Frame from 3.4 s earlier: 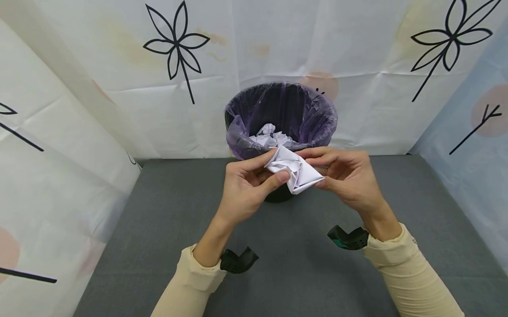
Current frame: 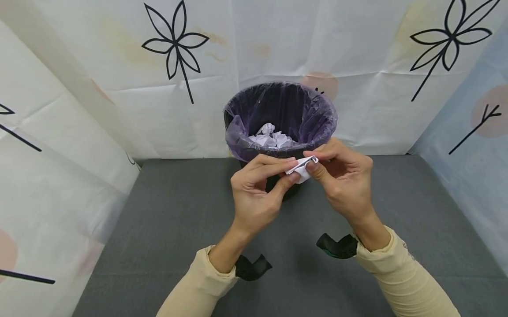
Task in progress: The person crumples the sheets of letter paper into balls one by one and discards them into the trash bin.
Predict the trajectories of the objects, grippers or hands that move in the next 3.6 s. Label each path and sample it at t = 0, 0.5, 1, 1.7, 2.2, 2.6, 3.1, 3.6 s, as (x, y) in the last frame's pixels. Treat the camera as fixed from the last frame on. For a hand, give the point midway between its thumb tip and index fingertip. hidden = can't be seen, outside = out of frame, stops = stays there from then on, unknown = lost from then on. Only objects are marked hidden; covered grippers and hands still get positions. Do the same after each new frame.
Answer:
crumpled white paper: (302, 168) (297, 169) (294, 168) (298, 161) (297, 161) (292, 155) (280, 107) hidden
left hand: (296, 171) (286, 165) (287, 161) (297, 160) (296, 161) (291, 156) (280, 107) unknown
right hand: (305, 161) (302, 169) (300, 170) (307, 165) (304, 166) (299, 158) (287, 113) unknown

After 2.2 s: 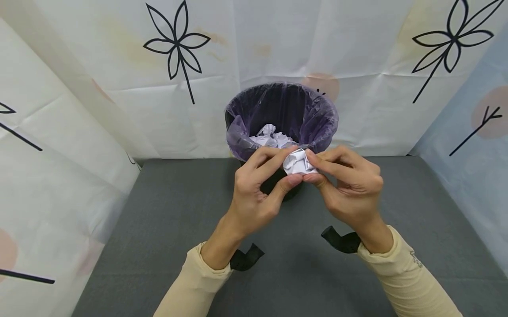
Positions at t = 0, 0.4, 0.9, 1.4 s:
crumpled white paper: (298, 162) (293, 156) (282, 108) hidden
left hand: (297, 163) (292, 157) (282, 108) unknown
right hand: (306, 168) (300, 160) (289, 114) unknown

